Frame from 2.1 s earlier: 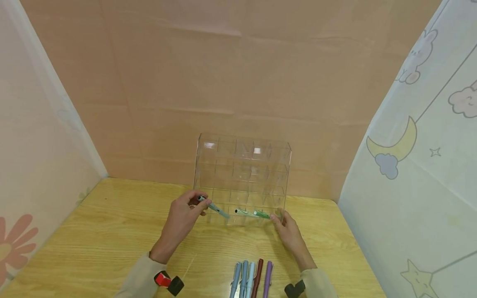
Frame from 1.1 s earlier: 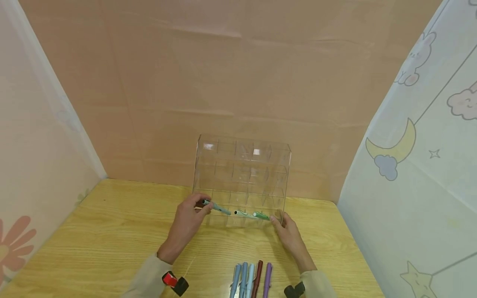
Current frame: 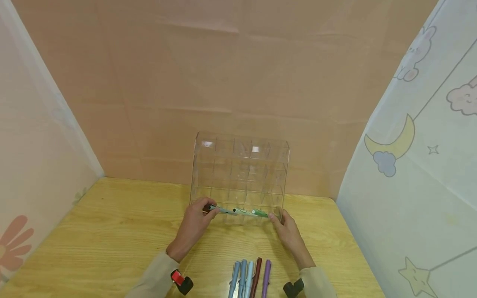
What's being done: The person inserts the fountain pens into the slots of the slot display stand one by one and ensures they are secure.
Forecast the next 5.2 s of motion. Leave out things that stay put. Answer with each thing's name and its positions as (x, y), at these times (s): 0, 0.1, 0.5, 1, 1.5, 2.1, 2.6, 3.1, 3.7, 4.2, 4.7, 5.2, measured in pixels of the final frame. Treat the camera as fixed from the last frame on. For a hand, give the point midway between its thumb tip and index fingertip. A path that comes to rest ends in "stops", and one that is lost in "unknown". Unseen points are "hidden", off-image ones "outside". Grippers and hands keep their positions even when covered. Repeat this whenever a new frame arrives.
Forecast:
left hand: (220, 210) (221, 211) (224, 212) (226, 213) (226, 214) (221, 210) (217, 213) (225, 228) (234, 248) (239, 261) (243, 268) (244, 274)

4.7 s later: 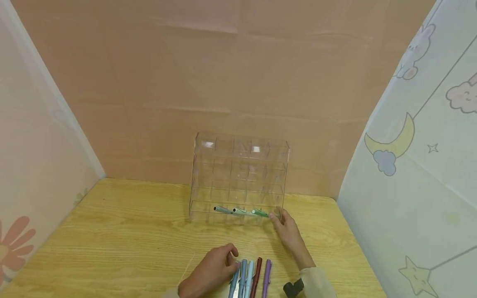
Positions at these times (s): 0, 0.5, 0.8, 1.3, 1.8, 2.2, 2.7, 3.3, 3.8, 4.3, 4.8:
blue fountain pen: (234, 281) (234, 281) (232, 282) (225, 277) (224, 275) (222, 269) (216, 248) (201, 224) (195, 209) (200, 203) (205, 204)
left hand: (243, 267) (244, 273) (242, 274) (235, 269) (235, 258) (231, 248) (221, 234) (199, 216) (190, 206) (192, 199) (200, 201)

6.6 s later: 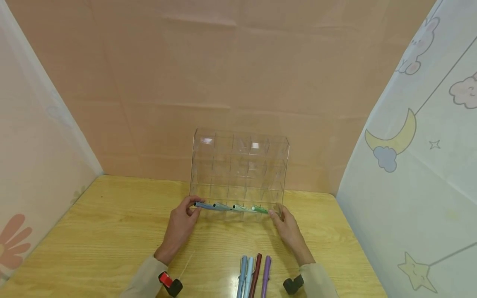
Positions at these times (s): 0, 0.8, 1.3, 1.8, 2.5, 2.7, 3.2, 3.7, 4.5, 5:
left hand: (204, 207) (203, 207) (201, 205) (200, 205) (200, 205) (206, 209) (224, 224) (245, 253) (251, 269) (250, 269)

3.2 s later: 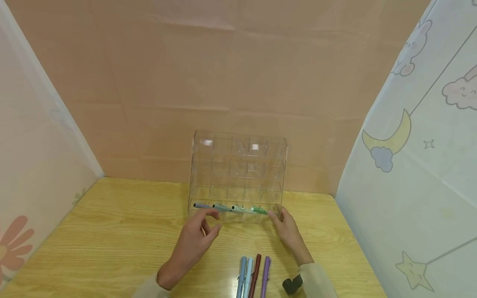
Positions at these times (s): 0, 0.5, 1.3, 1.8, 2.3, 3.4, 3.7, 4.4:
blue fountain pen: (241, 277) (241, 277) (241, 279) (235, 278) (234, 269) (213, 238) (202, 224) (181, 203)
left hand: (223, 224) (244, 253) (250, 269) (250, 269) (245, 267) (220, 232) (205, 218) (179, 197)

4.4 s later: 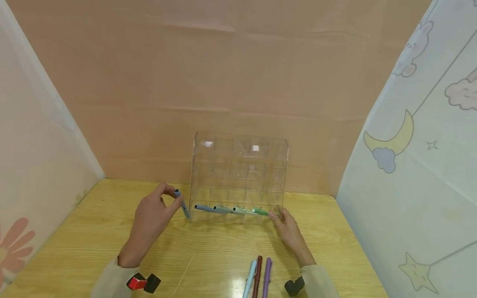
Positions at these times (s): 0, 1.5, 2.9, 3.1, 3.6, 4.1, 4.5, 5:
left hand: (181, 198) (187, 207) (185, 205) (184, 207) (186, 207) (186, 206) (176, 197) (196, 206)

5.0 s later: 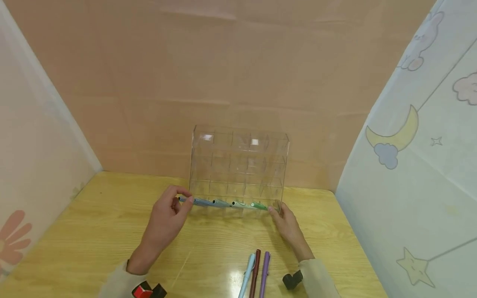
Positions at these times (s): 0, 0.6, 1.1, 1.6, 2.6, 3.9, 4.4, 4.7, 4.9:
pale blue fountain pen: (247, 276) (247, 276) (247, 276) (247, 277) (238, 278) (238, 244) (239, 220) (240, 204) (243, 193)
left hand: (194, 201) (234, 238) (255, 261) (259, 265) (251, 265) (244, 230) (239, 209) (240, 196) (243, 185)

